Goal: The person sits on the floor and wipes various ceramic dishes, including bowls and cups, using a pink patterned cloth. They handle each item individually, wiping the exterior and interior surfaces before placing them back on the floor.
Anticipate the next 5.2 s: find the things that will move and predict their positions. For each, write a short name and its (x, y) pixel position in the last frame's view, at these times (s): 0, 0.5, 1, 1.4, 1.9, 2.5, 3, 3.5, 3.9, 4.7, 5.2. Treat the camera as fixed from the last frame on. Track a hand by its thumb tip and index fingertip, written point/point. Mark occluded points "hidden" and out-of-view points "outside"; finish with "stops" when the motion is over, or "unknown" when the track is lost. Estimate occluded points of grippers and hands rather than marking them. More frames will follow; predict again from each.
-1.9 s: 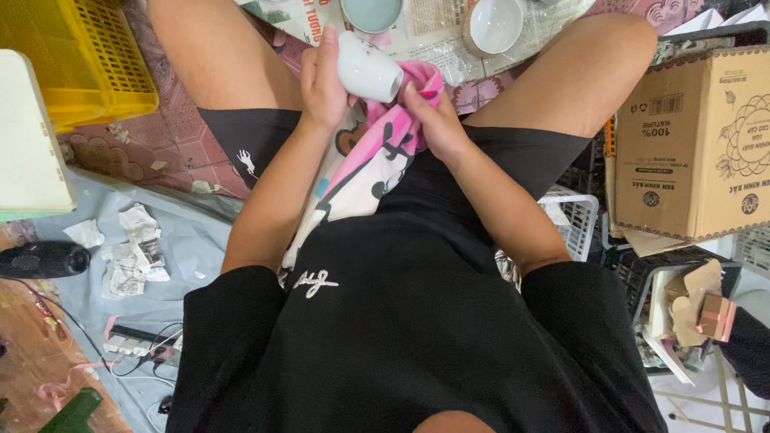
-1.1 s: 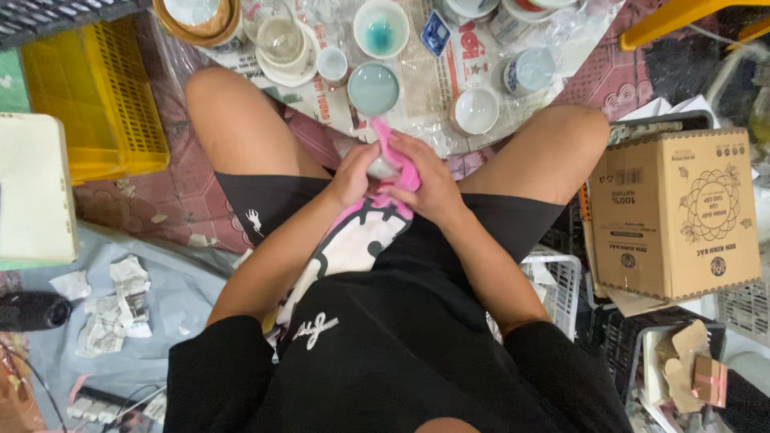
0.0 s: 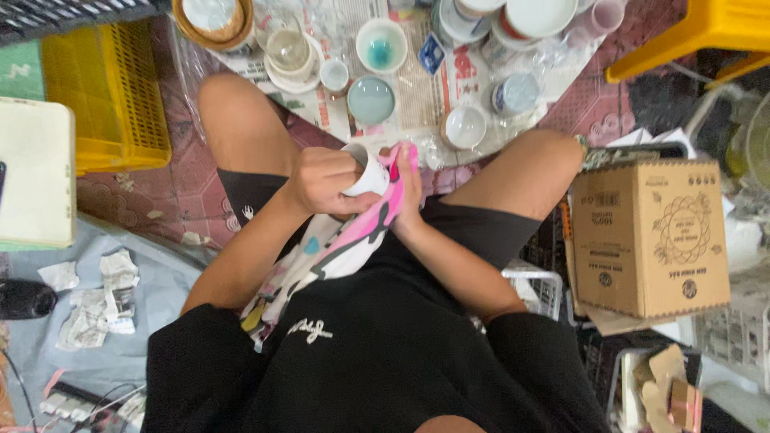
small white ceramic cup: (366, 172) outside outside outside outside outside outside outside hidden hidden hidden
pink patterned cloth: (337, 241) (354, 217) (355, 215) (353, 216) (364, 204) (368, 209) (355, 212) (348, 222) (357, 227) (363, 163) (334, 172)
pink ceramic plate: hidden outside outside outside outside outside outside outside (320, 134) (304, 163) (310, 140)
left hand: (381, 194)/(360, 184) outside (373, 0)/outside (381, 13)/(366, 0) outside outside outside unknown
right hand: (408, 155)/(390, 159) (431, 154)/(400, 156) (426, 154)/(397, 146) (423, 156)/(393, 148) (418, 157)/(385, 154) (407, 183)/(379, 182) (406, 177)/(378, 175) (392, 183)/(370, 160) (406, 191)/(400, 193) (347, 178)/(382, 122) (324, 239)/(317, 188)

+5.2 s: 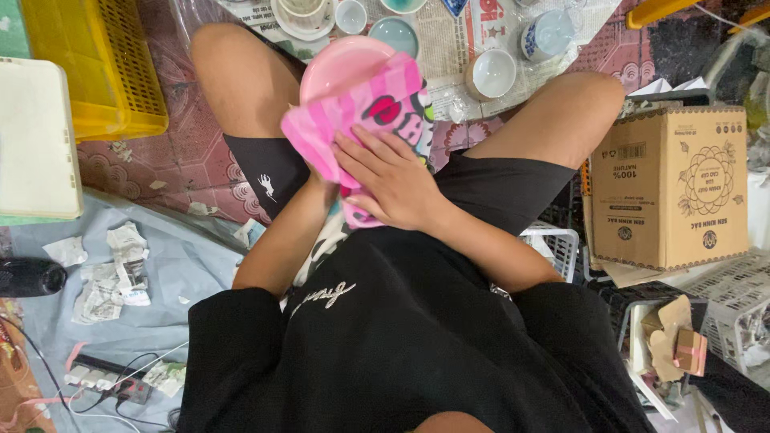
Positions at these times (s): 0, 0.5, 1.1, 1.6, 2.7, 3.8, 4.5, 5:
pink patterned cloth: (355, 126) (373, 111) (356, 142) (357, 192) (325, 192) (338, 193) (359, 200) (349, 220)
pink ceramic plate: (349, 79) (350, 110) (344, 143) (287, 196) (368, 94) (367, 140) (397, 177) (383, 178)
left hand: (305, 105)/(355, 76) (299, 107)/(329, 67) (294, 136)/(340, 110) (223, 206)/(257, 170) (228, 280)/(231, 275) (309, 146)/(318, 127) (353, 134)/(366, 134) (335, 209)/(342, 185)
right hand: (347, 199)/(338, 145) (370, 148)/(384, 78) (378, 178)/(388, 110) (397, 182)/(396, 165) (406, 136)/(400, 106) (408, 157)/(385, 159) (407, 170)/(378, 154) (400, 172)/(377, 153)

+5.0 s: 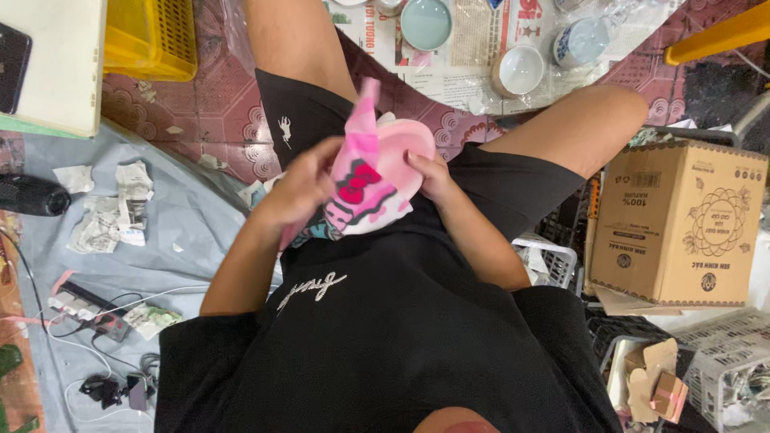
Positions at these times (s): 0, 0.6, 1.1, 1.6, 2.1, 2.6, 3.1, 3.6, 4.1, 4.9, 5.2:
pink patterned cloth: (351, 186) (353, 171) (337, 160) (338, 165) (306, 190) (331, 209) (330, 170) (322, 154) (336, 161) (336, 148) (333, 156)
pink ceramic plate: (393, 160) (383, 148) (371, 151) (365, 143) (342, 170) (343, 172) (352, 139) hidden hidden hidden hidden
left hand: (339, 171)/(352, 151) (352, 146)/(342, 132) (399, 190)/(385, 132) (345, 175)/(338, 138) (359, 226)/(381, 187) (334, 230)/(328, 190) (316, 130)/(300, 119) (373, 192)/(356, 136) (387, 188)/(376, 131) (378, 172)/(376, 120) (350, 152)/(333, 98)
right hand: (411, 156)/(392, 135) (398, 149)/(389, 132) (413, 127)/(375, 125) (393, 153)/(377, 127) (359, 181)/(358, 166) (382, 155)/(364, 134) (366, 160)/(357, 123) (377, 157)/(364, 134) (368, 165)/(354, 155) (373, 128)/(358, 123) (365, 126)/(350, 122)

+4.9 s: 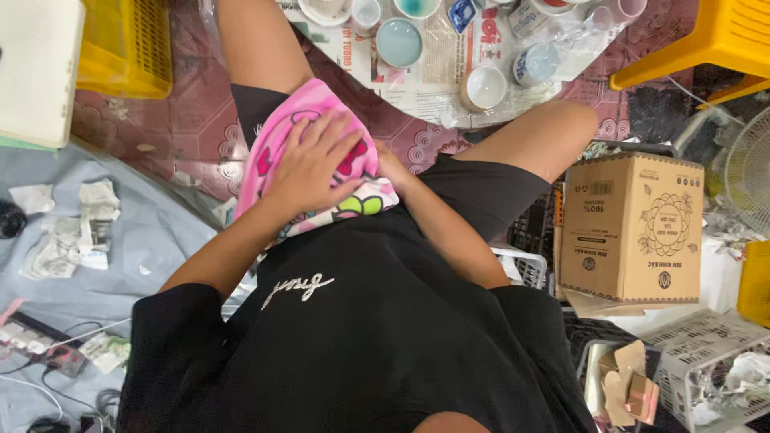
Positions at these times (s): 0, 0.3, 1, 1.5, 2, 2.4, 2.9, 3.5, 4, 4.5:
pink patterned cloth: (315, 159) (312, 166) (304, 166) (288, 183) (297, 172) (285, 180) (291, 163) (275, 183) (288, 160) (284, 166)
pink ceramic plate: hidden hidden hidden (301, 136) (324, 142) (316, 144) (312, 143) (308, 141) (315, 146) (322, 151)
left hand: (356, 182)/(353, 132) (328, 163)/(312, 111) (342, 208)/(334, 142) (271, 172)/(248, 133) (315, 161)/(294, 109) (331, 198)/(306, 145) (340, 154)/(312, 103) (314, 204)/(299, 160) (327, 145)/(316, 97) (315, 204)/(311, 189)
right hand: (350, 142)/(335, 138) (342, 140)/(327, 137) (353, 133)/(335, 135) (330, 152)/(342, 130) (336, 156)/(331, 130) (336, 156)/(330, 134) (350, 151)/(334, 153) (339, 154)/(327, 148) (339, 160)/(328, 144) (335, 171)/(327, 155)

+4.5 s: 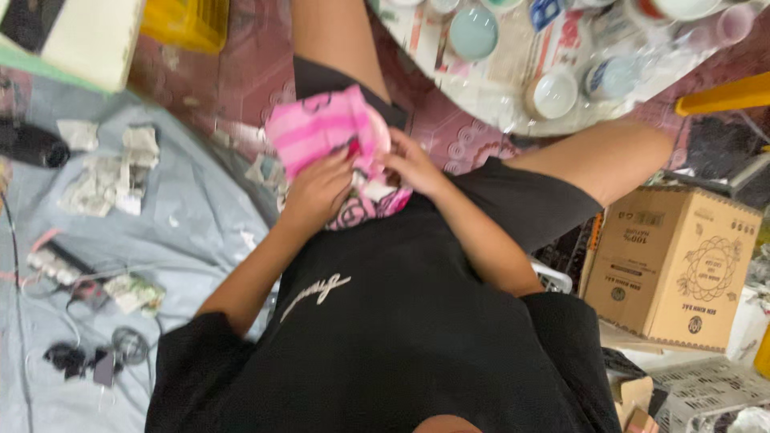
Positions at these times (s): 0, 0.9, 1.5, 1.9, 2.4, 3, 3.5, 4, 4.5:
pink patterned cloth: (331, 144) (375, 183) (378, 176) (378, 176) (378, 176) (378, 176) (378, 176) (378, 176) (389, 181)
pink ceramic plate: (371, 135) outside outside outside outside outside outside hidden hidden
shallow white ceramic dish: hidden outside outside outside outside outside outside (434, 78) (347, 165)
left hand: (354, 187)/(353, 171) (426, 165)/(426, 160) (438, 142)/(431, 137) (440, 141)/(438, 132) (434, 140)/(434, 133) (425, 134)/(422, 123) (432, 120)/(428, 114) (409, 82)/(423, 78) (335, 144)/(353, 141)
right hand: (378, 156)/(371, 138) outside outside outside unknown

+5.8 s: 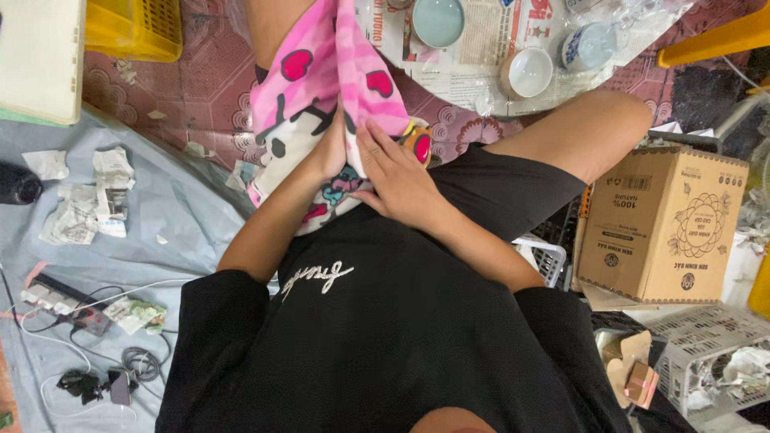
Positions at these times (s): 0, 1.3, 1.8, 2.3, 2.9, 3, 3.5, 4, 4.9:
pink patterned cloth: (343, 108) (333, 108) (330, 119) (339, 143) (341, 167) (347, 168) (332, 170) (333, 164) (344, 154)
left hand: (337, 100)/(379, 102) (306, 93)/(358, 79) (345, 152)/(366, 113) (335, 116)/(329, 92) (360, 149)/(354, 114) (370, 163)/(375, 119) (350, 151)/(359, 126) (352, 140)/(354, 113) (367, 116)/(365, 99)
right hand: (357, 195)/(356, 144) (359, 207)/(343, 175) (382, 136)/(376, 126) (388, 151)/(377, 136) (390, 144)/(378, 121) (391, 151)/(376, 129) (376, 158)/(364, 129) (382, 145)/(375, 124) (394, 133)/(390, 129)

